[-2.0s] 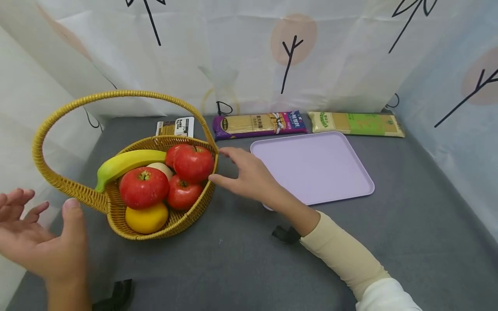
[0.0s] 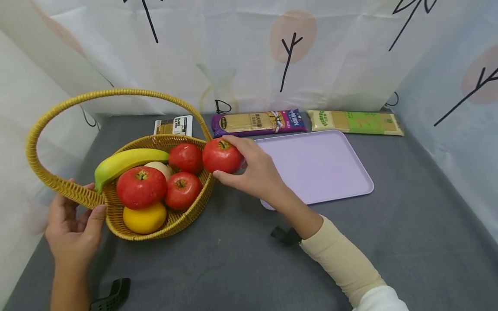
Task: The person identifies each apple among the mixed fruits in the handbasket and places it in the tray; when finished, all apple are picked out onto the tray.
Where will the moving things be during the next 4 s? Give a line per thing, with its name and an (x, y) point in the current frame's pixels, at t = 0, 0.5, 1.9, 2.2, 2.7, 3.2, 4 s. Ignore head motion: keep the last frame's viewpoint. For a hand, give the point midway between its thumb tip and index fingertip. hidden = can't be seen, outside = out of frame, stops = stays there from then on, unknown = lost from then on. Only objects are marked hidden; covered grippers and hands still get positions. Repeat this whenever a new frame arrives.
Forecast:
red apple: (222, 156) (252, 143) (262, 146) stops
right hand: (217, 156) (248, 142) (263, 143) (253, 142) (201, 171) (159, 187) (136, 188)

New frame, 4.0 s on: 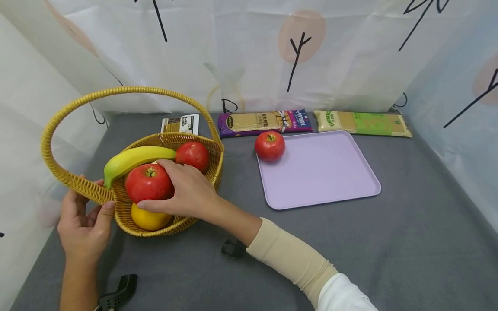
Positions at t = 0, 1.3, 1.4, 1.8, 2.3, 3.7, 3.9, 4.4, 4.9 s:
red apple: (149, 184) (159, 184) (162, 183) (174, 179) (198, 168) (301, 124) (306, 128) (300, 141) (301, 143)
right hand: (145, 185) (155, 185) (158, 184) (171, 180) (195, 168) (300, 121) (305, 126) (300, 138) (299, 130)

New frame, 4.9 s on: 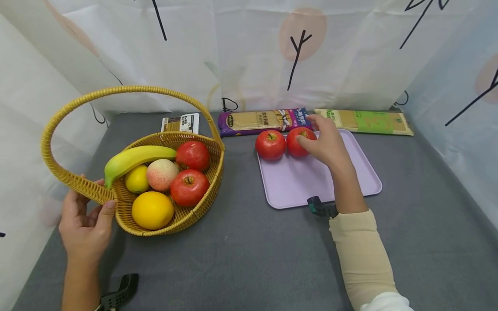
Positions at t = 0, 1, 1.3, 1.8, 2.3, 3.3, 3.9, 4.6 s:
red apple: (193, 155) (193, 155) (190, 156) (189, 156) (187, 156) (182, 152) (179, 154) (190, 162)
right hand: (300, 129) (192, 167) (186, 158) (177, 158) (177, 159) (174, 155) (172, 159) (185, 164)

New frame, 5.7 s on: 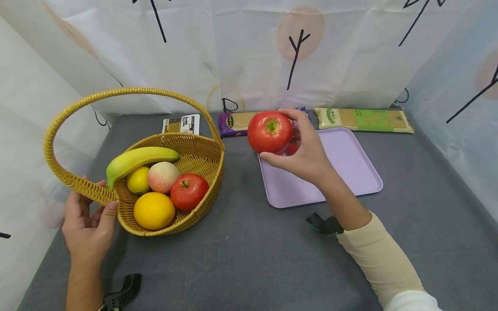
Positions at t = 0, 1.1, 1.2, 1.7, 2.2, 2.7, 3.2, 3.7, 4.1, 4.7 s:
red apple: (270, 133) (340, 114) (340, 117) (334, 135) stops
right hand: (270, 133) (342, 110) (343, 113) (339, 130) (341, 131) (338, 132) (318, 123) (233, 168) (184, 197) (179, 198)

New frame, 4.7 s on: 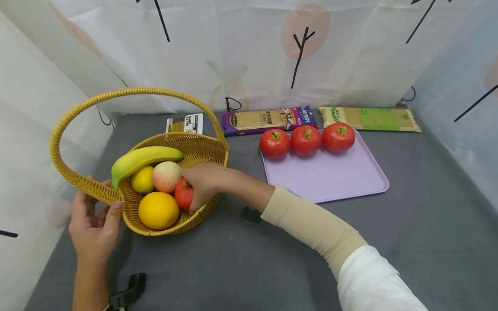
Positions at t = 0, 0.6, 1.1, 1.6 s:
right hand: (183, 198) (179, 193) (174, 193) unknown

